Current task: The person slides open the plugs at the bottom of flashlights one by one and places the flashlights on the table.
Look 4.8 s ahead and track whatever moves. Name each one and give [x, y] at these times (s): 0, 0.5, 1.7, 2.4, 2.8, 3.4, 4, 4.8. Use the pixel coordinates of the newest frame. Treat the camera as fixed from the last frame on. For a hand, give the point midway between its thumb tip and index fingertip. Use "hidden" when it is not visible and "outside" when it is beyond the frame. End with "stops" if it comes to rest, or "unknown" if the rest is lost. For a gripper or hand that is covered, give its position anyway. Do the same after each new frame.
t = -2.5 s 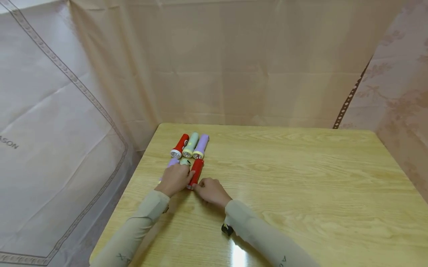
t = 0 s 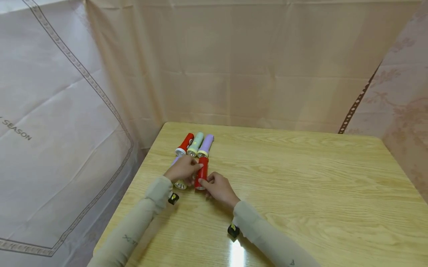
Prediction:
red flashlight: [202, 174] [202, 174] [211, 175] [223, 176] [233, 177] [246, 180] [252, 182] [257, 183]
left hand: [202, 169] [203, 164] [212, 163] [224, 163] [234, 164] [247, 167] [254, 169] [260, 171]
right hand: [203, 182] [204, 183] [213, 185] [226, 186] [236, 187] [248, 191] [254, 192] [258, 192]

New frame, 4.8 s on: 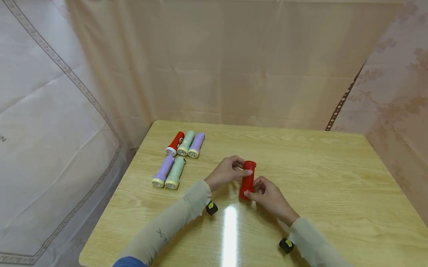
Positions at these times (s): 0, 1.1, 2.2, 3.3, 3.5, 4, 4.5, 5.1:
left hand: [250, 169] [253, 172] [249, 163] [245, 160] stops
right hand: [249, 190] [250, 183] [248, 185] [247, 181] stops

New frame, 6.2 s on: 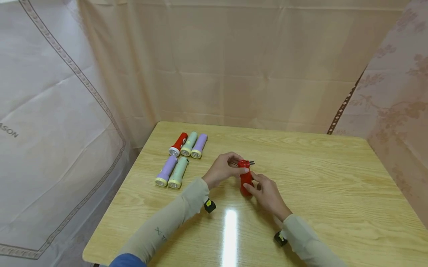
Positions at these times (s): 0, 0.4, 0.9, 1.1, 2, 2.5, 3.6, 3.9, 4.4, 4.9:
red flashlight: [245, 178] [246, 177] [245, 176] [245, 177] [262, 175] [277, 173] [303, 174] [308, 174] [312, 174] [313, 174]
left hand: [247, 165] [246, 163] [244, 162] [245, 162] [262, 160] [278, 159] [302, 160] [307, 160] [311, 161] [310, 162]
right hand: [246, 178] [247, 182] [245, 185] [245, 185] [261, 182] [277, 181] [303, 181] [308, 181] [313, 181] [315, 180]

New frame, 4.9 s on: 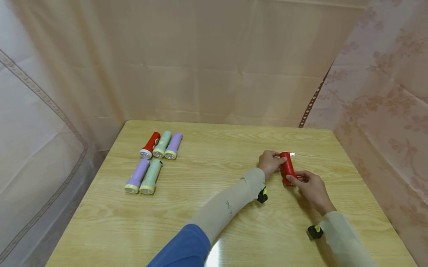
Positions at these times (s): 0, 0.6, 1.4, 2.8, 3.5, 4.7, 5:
left hand: [285, 157] [284, 163] [272, 170] [232, 175] [212, 175] [173, 166] [166, 165]

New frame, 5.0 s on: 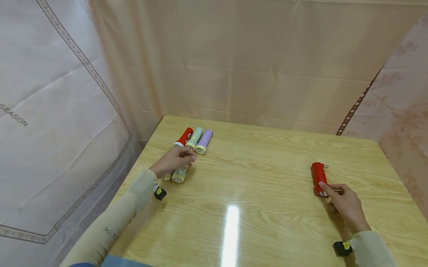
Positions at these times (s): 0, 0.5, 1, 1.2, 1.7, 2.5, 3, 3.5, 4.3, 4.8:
mint green flashlight: [181, 172] [181, 172] [181, 172] [181, 172] [184, 168] [186, 170] [186, 169] [186, 170] [188, 171] [189, 171]
left hand: [196, 158] [187, 156] [184, 159] [183, 162] [186, 164] [186, 169] [187, 168] [188, 167] [189, 169] [191, 172]

